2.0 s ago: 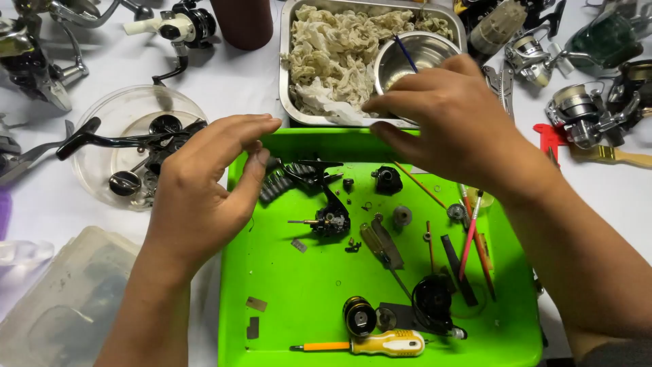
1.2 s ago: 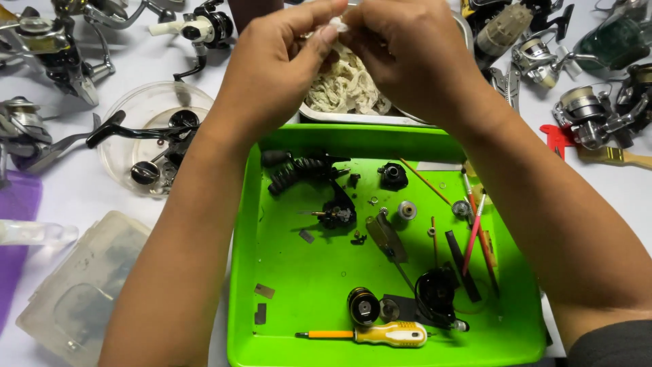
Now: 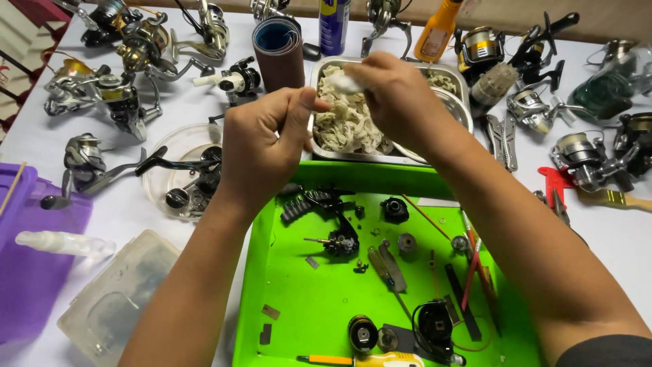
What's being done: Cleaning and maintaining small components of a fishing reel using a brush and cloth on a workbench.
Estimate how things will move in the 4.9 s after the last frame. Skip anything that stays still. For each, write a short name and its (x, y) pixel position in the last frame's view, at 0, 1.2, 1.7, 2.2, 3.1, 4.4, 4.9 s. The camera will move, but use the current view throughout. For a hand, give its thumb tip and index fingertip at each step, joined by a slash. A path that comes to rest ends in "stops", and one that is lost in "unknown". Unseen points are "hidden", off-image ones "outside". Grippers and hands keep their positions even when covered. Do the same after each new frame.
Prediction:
crumpled white tissue: (344, 83) (348, 129) stops
black reel side cover: (394, 210) (399, 209) (398, 197) (372, 217) (358, 214) stops
thin wooden stick: (426, 217) (426, 217) (426, 217) (426, 217) (426, 217) (430, 191) (427, 200)
left hand: (315, 102)/(329, 104) (343, 195)/(351, 187) (368, 232)/(372, 180) (370, 239)/(368, 194) (358, 239)/(348, 205) (360, 240)/(369, 202) (358, 241)/(367, 204)
right hand: (359, 89)/(343, 75) (397, 223)/(398, 200) (415, 194)/(395, 185) (393, 212)/(375, 209) (450, 201)/(443, 183) (412, 204)/(409, 197) (403, 212)/(399, 202)

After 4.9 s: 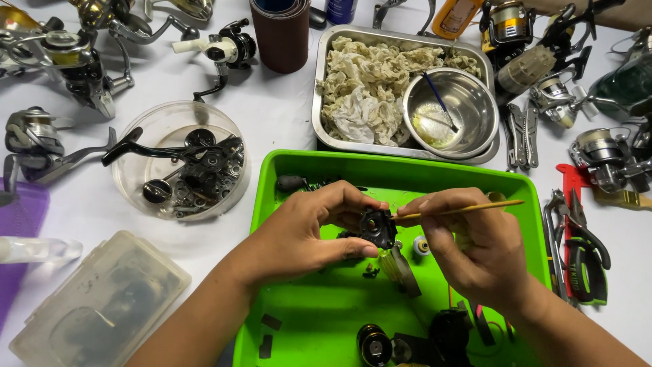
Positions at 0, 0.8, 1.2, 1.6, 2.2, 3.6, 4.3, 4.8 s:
thin wooden stick: (456, 210) (448, 206) (450, 207) (476, 202) (458, 223) (440, 236) (469, 209) (464, 213)
right hand: (427, 222)/(422, 211) (403, 225)/(407, 206) (404, 225)/(406, 207) (428, 220)/(429, 196) (416, 241)/(418, 213) (399, 243)/(403, 231) (421, 224)/(423, 208) (419, 220)/(419, 208)

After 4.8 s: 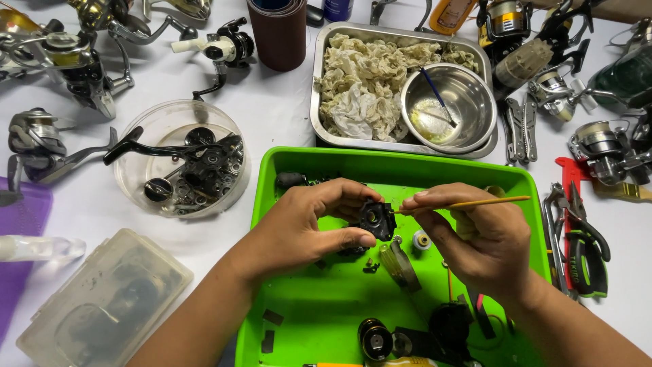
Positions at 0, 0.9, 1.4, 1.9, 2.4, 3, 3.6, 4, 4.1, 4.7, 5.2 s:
crumpled white tissue: (354, 112) (354, 112) (354, 112) (354, 112) (354, 112) (354, 112) (353, 113) (359, 108) (360, 107) (374, 106) (376, 111)
thin wooden stick: (461, 205) (449, 212) (448, 200) (457, 195) (461, 186) (481, 120) (380, 57) (393, 45) (398, 43) (407, 36) (403, 33)
right hand: (417, 213)/(418, 202) (403, 226)/(413, 215) (407, 220)/(411, 203) (413, 213)/(419, 195) (420, 210)/(429, 195) (444, 142)/(435, 128) (358, 90)/(355, 91) (373, 74)/(367, 70) (376, 72)/(372, 67) (376, 72)/(381, 71) (371, 69)/(391, 71)

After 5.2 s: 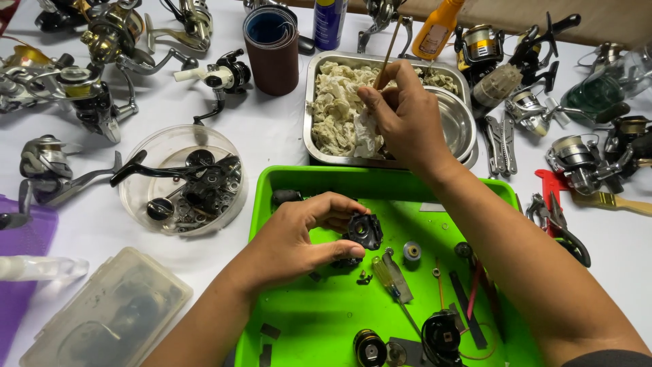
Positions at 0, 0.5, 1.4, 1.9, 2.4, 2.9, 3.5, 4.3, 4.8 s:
crumpled white tissue: (365, 131) (339, 136) stops
thin wooden stick: (386, 61) (463, 97) (435, 200) (444, 195) (442, 191) (442, 192) (434, 212) (418, 229) (415, 239)
left hand: (362, 254)/(367, 217) (361, 254)/(365, 213) (362, 253)/(365, 212) (358, 246)/(364, 206) (357, 244)/(364, 204) (359, 247)/(363, 205) (362, 250)/(365, 209) (364, 252)/(365, 211) (364, 252)/(360, 213)
right hand: (359, 92)/(377, 94) (428, 125)/(418, 116) (406, 215)/(398, 206) (415, 210)/(411, 200) (415, 206)/(411, 198) (415, 209)/(410, 201) (404, 219)/(399, 214) (387, 229)/(380, 224) (382, 236)/(376, 235)

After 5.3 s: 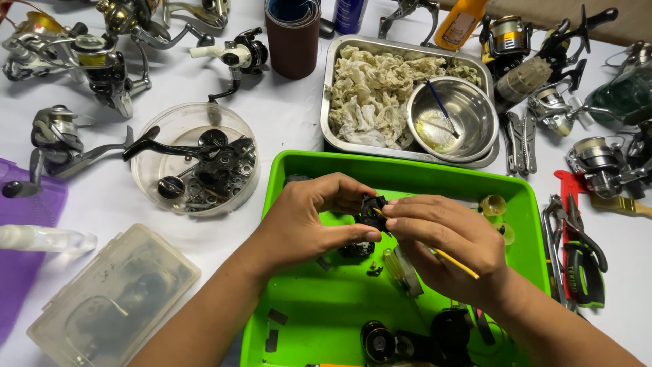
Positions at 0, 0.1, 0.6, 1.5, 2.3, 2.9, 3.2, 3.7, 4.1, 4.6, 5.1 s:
thin wooden stick: (428, 244) (429, 245) (443, 226) (424, 229) (441, 229) (429, 262) (428, 252) (445, 230) (427, 252) (420, 250) (436, 216)
right hand: (400, 234)/(390, 228) (400, 233)/(390, 227) (407, 224)/(399, 220) (395, 223)/(390, 222) (402, 226)/(398, 217) (400, 238)/(390, 238) (395, 231)/(389, 229) (405, 226)/(402, 224) (396, 231)/(386, 227) (395, 228)/(385, 225) (399, 219)/(397, 211)

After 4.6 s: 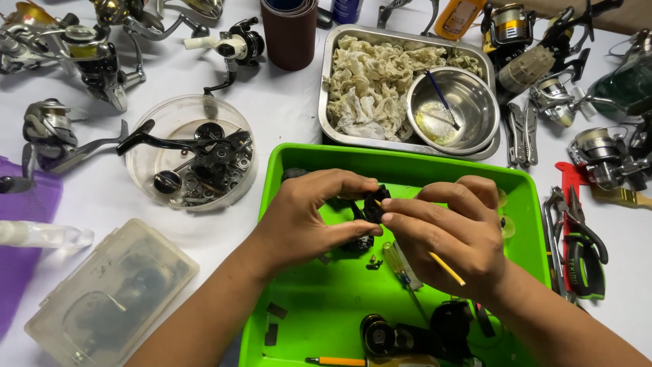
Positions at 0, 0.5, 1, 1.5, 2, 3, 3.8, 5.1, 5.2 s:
thin wooden stick: (421, 244) (437, 209) (418, 243) (437, 213) (423, 237) (431, 227) (452, 225) (430, 236) (436, 225)
right hand: (395, 222)/(385, 219) (399, 213)/(397, 205) (395, 223)/(383, 218) (397, 212)/(394, 205) (394, 217)/(386, 217) (394, 212)/(390, 213) (410, 210)/(410, 214) (395, 212)/(390, 215) (398, 210)/(394, 212)

